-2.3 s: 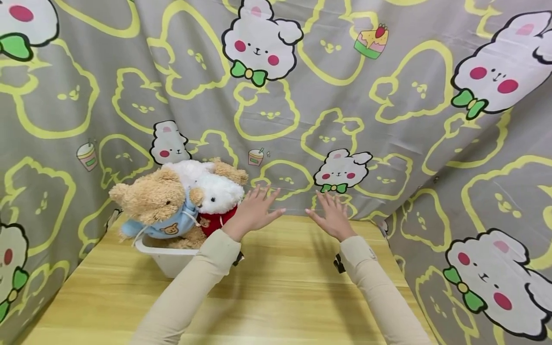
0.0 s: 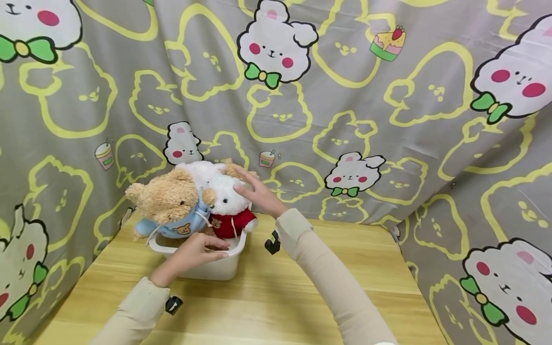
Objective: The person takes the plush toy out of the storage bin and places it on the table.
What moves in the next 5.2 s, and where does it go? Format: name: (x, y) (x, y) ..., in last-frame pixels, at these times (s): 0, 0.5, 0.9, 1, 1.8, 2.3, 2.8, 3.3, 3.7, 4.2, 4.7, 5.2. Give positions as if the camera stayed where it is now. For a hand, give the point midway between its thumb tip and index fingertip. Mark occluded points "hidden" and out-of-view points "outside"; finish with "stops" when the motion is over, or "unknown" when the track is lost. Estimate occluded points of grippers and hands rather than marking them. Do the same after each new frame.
tan teddy bear in blue hoodie: (175, 220) (175, 220) (175, 220) (175, 220) (175, 219) (174, 221) (171, 224) (175, 217) (177, 211) (182, 193) (189, 175) (213, 158)
left hand: (228, 254) (226, 257) (226, 257) (226, 257) (221, 261) (223, 256) (218, 260) (216, 260) (222, 259) stops
right hand: (233, 176) (209, 172) (190, 177) (188, 177) (167, 177) (165, 187) (167, 199) (173, 193) (175, 177) (189, 154) (206, 133) (242, 108)

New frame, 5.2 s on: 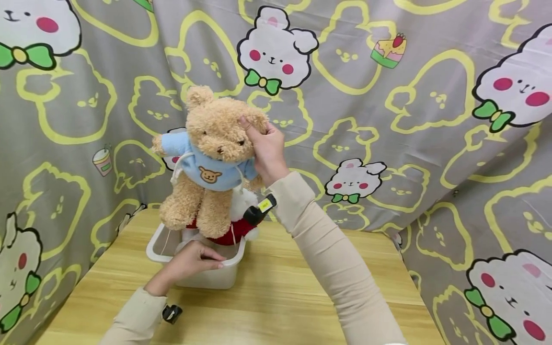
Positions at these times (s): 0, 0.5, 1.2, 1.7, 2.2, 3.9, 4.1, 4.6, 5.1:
tan teddy bear in blue hoodie: (211, 166) (265, 162) (310, 183) (307, 206) (301, 217) (292, 216) stops
right hand: (242, 115) (296, 112) (334, 144) (324, 175) (313, 194) (280, 173) (263, 173) (235, 181) (229, 191)

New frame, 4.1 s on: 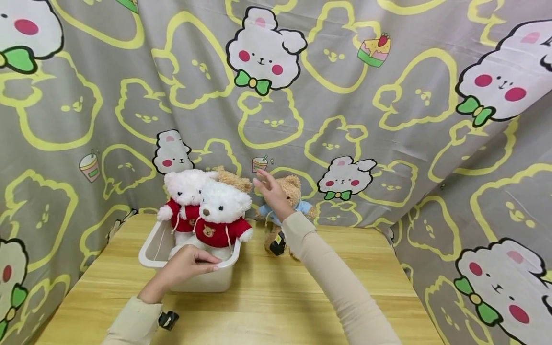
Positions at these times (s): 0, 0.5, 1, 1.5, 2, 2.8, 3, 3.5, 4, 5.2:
white teddy bear in red hoodie: (218, 228) (218, 228) (217, 229) (216, 229) (217, 224) (231, 197) (241, 189) (292, 184) (337, 197) (339, 226)
right hand: (256, 174) (227, 183) (221, 192) (222, 193) (225, 188) (253, 158) (270, 149) (320, 142) (361, 157) (345, 195)

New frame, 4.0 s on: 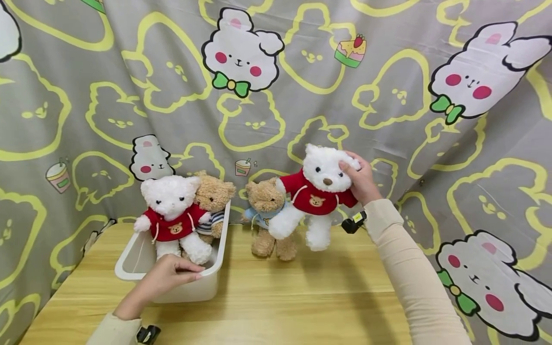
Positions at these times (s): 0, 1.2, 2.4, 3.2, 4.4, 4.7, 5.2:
white teddy bear in red hoodie: (318, 197) (323, 226) (319, 228) (321, 224) stops
right hand: (341, 157) (328, 195) (322, 198) (323, 193) (231, 180) (215, 178) (197, 177)

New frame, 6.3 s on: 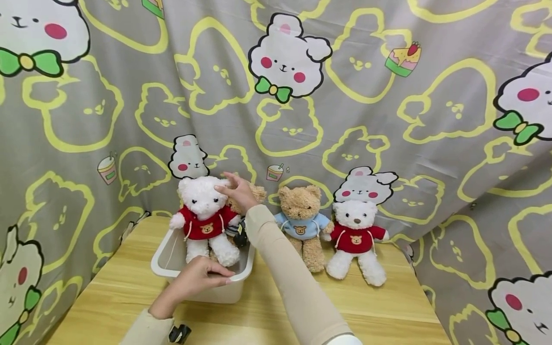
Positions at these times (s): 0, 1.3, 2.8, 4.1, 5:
pinkish-white teddy bear in red hoodie: (205, 223) (202, 233) (212, 214) (297, 185) (314, 249)
right hand: (218, 180) (200, 195) (220, 177) (317, 143) (328, 210)

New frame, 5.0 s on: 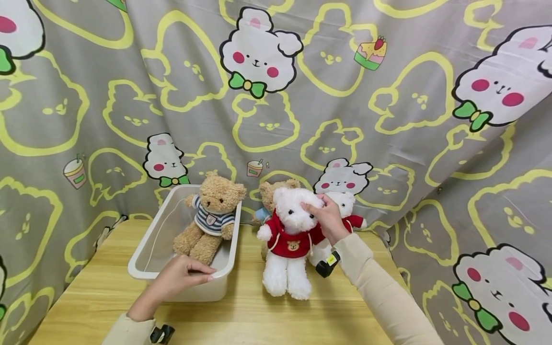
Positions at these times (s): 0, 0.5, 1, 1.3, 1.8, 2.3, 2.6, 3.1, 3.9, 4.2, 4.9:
pinkish-white teddy bear in red hoodie: (292, 241) (284, 257) (284, 258) (283, 261) stops
right hand: (306, 203) (298, 219) (294, 217) (290, 220) (289, 217) (287, 202) (269, 189) (242, 182) (230, 183) (230, 182) (222, 184)

